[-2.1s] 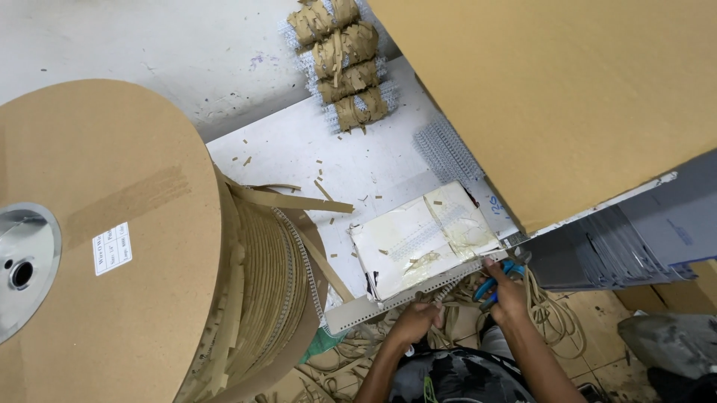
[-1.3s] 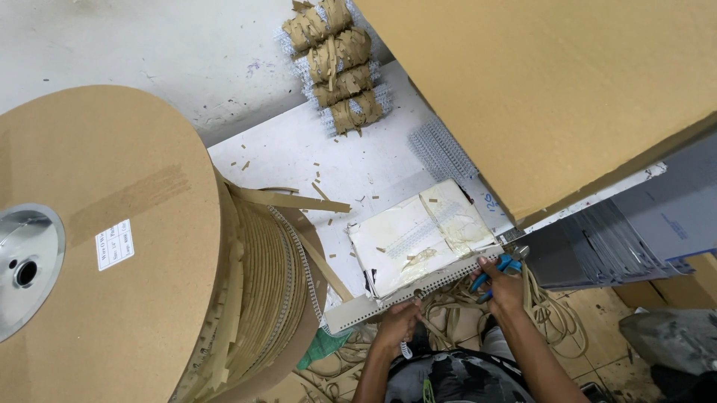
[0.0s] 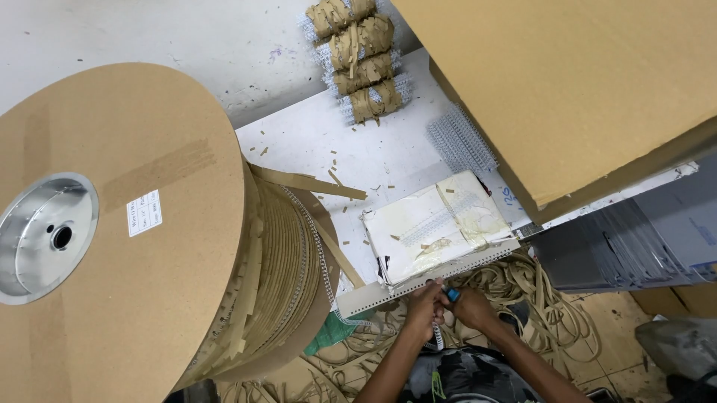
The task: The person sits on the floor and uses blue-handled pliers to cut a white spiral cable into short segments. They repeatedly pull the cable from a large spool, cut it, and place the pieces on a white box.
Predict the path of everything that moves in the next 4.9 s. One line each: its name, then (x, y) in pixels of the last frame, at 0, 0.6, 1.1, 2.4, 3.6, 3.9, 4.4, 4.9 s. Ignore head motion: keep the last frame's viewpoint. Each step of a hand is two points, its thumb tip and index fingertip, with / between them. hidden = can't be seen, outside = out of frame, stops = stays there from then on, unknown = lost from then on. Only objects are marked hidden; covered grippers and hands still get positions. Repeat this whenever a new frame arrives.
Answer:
blue-handled cutting pliers: (449, 293) (512, 263) (524, 235) (516, 260) (455, 301) (509, 268) (515, 268) (493, 226)
long white spiral binding wire: (436, 325) (443, 317) (423, 309) (428, 288) (445, 324) (447, 322) (442, 327) (422, 304)
short white spiral wire segment: (470, 266) (468, 264) (461, 254) (434, 223) hidden hidden hidden hidden
short white spiral wire segment: hidden hidden hidden hidden (473, 265) (469, 267) (474, 274) (433, 225)
left hand: (443, 278)/(445, 285) (439, 277)/(439, 278) (431, 271)/(434, 266) (438, 293)/(440, 306) (438, 277)/(440, 289) (439, 280)/(440, 278) (442, 288)/(448, 284) (416, 255)/(409, 242)
right hand: (445, 300)/(452, 313) (499, 244)/(498, 250) (502, 229)/(505, 232) (496, 250)/(509, 258) (444, 310)/(447, 313) (498, 248)/(496, 255) (500, 253)/(502, 260) (481, 211)/(469, 216)

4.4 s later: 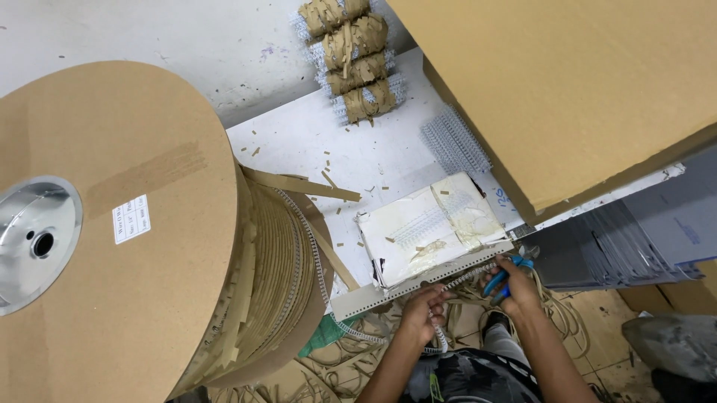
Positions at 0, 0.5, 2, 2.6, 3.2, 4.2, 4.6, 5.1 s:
blue-handled cutting pliers: (510, 270) (490, 229) (505, 268) (447, 299) (465, 300) (506, 267) (524, 268) (479, 233)
long white spiral binding wire: (438, 329) (419, 307) (421, 292) (430, 332) (436, 331) (439, 322) (442, 330) (428, 315)
short white spiral wire segment: (469, 275) (430, 228) (430, 228) hidden hidden hidden hidden hidden
short white spiral wire segment: hidden hidden hidden (466, 269) (468, 268) (462, 268) (474, 284) (434, 227)
left hand: (438, 290)/(444, 286) (413, 258)/(405, 245) (423, 288)/(432, 310) (427, 285)/(433, 290) (434, 282)/(438, 285) (433, 279)/(433, 284) (441, 299)/(445, 296) (411, 262)/(409, 250)
right hand: (495, 254)/(497, 262) (478, 214)/(465, 219) (491, 255)/(489, 258) (445, 308)/(438, 296) (450, 303)/(454, 312) (489, 251)/(490, 259) (504, 259)/(504, 264) (465, 227)/(457, 225)

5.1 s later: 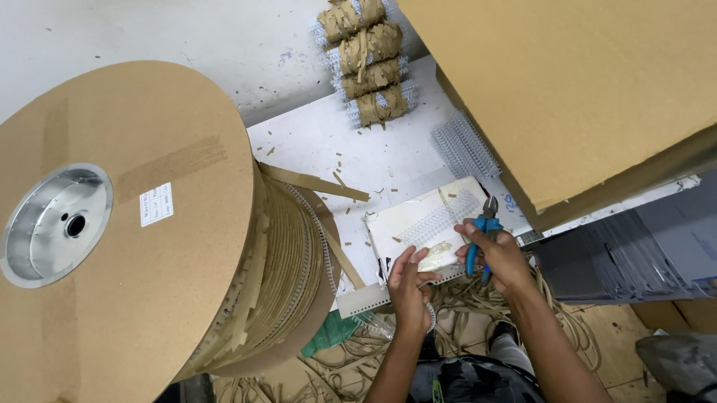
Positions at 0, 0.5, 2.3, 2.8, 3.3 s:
blue-handled cutting pliers: (483, 232) (497, 282) (490, 294) (514, 283) (540, 271)
long white spiral binding wire: (429, 310) (454, 298) (440, 312) (399, 322) (470, 297)
left hand: (415, 257)/(413, 246) (461, 305)/(463, 314) (440, 287)/(442, 284) (439, 287)/(443, 289) (459, 301)/(460, 300)
right hand: (469, 226)/(461, 224) (479, 274)/(483, 276) (471, 289)/(477, 304) unknown

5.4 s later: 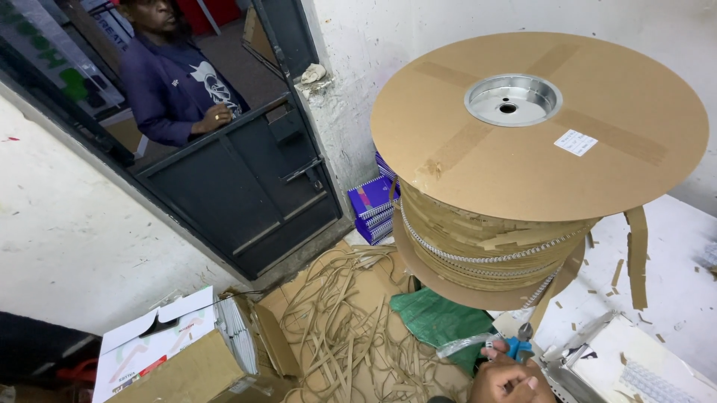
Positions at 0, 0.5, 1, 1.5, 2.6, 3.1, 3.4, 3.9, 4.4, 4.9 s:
blue-handled cutting pliers: hidden (510, 358) (488, 362) (493, 378) (531, 362) (575, 352) (603, 346) (652, 334) (578, 341) outside
long white spiral binding wire: (493, 350) (487, 348) (474, 348) (484, 341) (461, 257) (408, 225) (385, 206) (317, 214) (328, 268) (316, 289)
left hand: (533, 376)/(524, 391) (494, 328)/(493, 328) (488, 334)/(492, 332) (495, 324)/(500, 326) (447, 261)/(450, 260) (388, 206)/(387, 204) (347, 175)/(348, 172) (286, 183)/(286, 182) (319, 241)/(315, 237) (298, 272)/(289, 267)

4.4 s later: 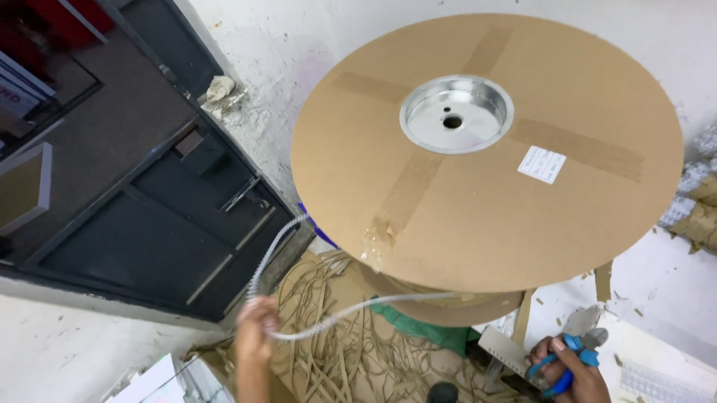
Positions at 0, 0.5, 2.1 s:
blue-handled cutting pliers: (571, 356) outside outside
long white spiral binding wire: (289, 335) (279, 377) outside
left hand: (270, 307)/(265, 303) (251, 367)/(239, 364) outside
right hand: (556, 336)/(548, 352) outside outside

